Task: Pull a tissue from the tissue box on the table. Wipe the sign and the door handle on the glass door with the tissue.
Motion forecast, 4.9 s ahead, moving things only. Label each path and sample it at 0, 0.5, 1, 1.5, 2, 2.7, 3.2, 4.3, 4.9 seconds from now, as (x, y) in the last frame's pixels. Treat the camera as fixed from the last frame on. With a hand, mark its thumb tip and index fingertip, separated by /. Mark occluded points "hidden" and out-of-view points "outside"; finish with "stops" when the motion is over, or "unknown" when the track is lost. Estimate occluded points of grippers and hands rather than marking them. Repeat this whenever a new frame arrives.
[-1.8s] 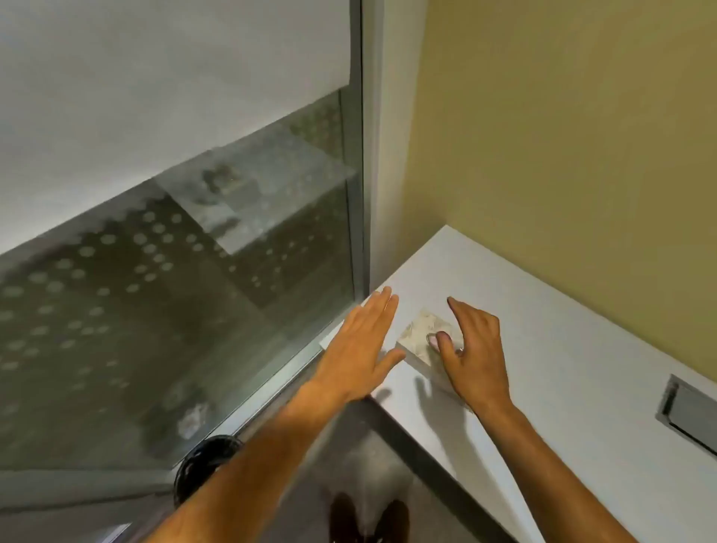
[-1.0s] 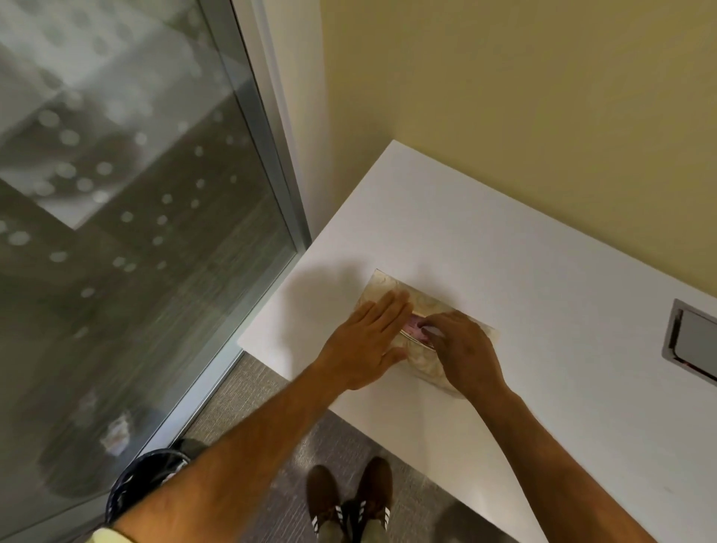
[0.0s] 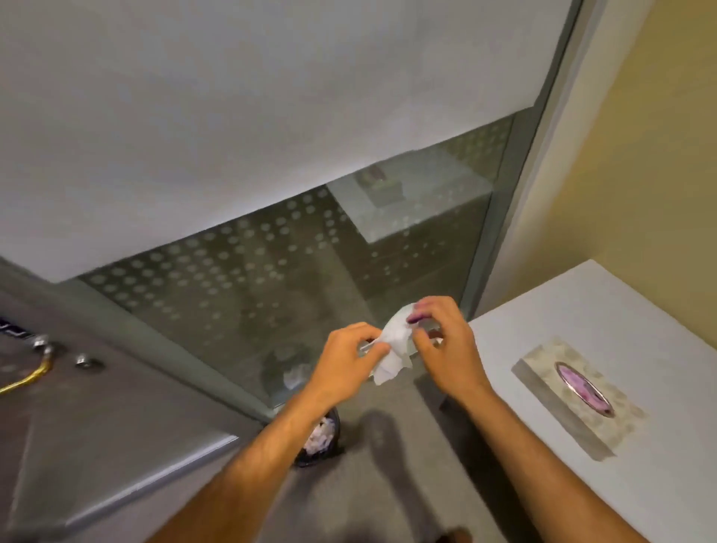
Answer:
white tissue: (395, 341) (43, 472) outside outside outside outside outside (24, 363) (31, 365)
left hand: (384, 347)/(387, 348) (54, 463)/(22, 470) outside outside outside outside outside outside outside
right hand: (414, 331)/(409, 319) (57, 475)/(28, 452) outside outside outside outside outside (26, 351)/(34, 353) (32, 359)/(45, 354)

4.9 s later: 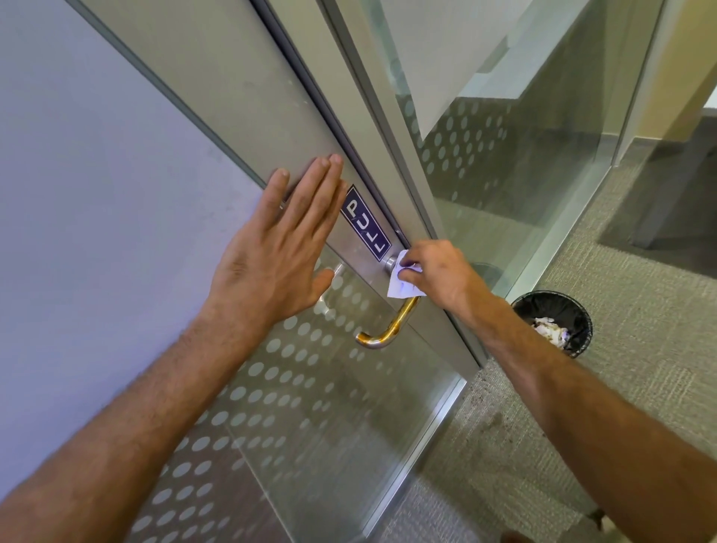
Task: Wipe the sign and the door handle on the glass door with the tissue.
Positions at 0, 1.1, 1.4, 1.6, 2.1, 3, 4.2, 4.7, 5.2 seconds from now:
white tissue: (402, 280) (408, 293) (408, 294) (407, 295) (398, 323) (345, 339) (414, 307) (393, 299) (387, 309)
right hand: (402, 270)/(404, 265) (417, 280)/(416, 274) (433, 287)/(416, 285) (422, 290)/(414, 281) (406, 313)/(398, 308) (364, 354)/(358, 353) (415, 303)/(410, 299) (394, 298)/(396, 290) (395, 311)/(392, 302)

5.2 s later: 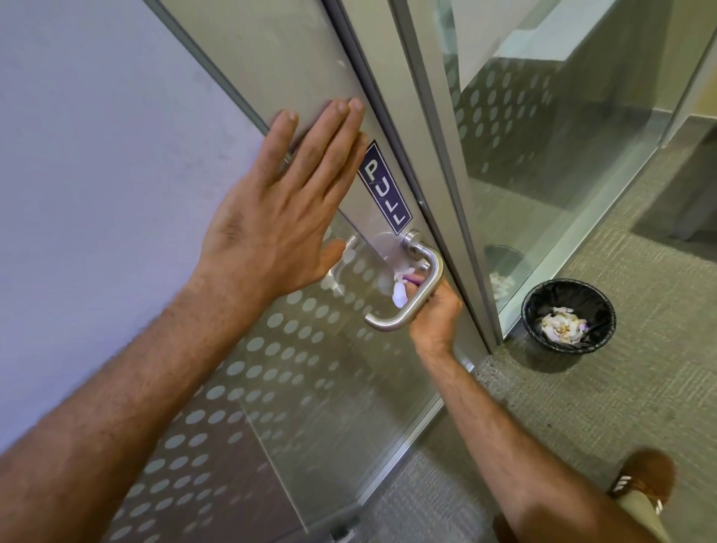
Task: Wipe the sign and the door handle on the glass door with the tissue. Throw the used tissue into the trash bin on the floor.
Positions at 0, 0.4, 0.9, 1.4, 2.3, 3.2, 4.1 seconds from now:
white tissue: (401, 289) (435, 246) (406, 327) (373, 316) (368, 195) (521, 258) (592, 290)
right hand: (409, 291)/(407, 282) (436, 242)/(432, 237) (409, 317)/(404, 312) (370, 306)/(371, 304) (374, 194)/(370, 188) (536, 255)/(524, 250) (601, 291)/(588, 283)

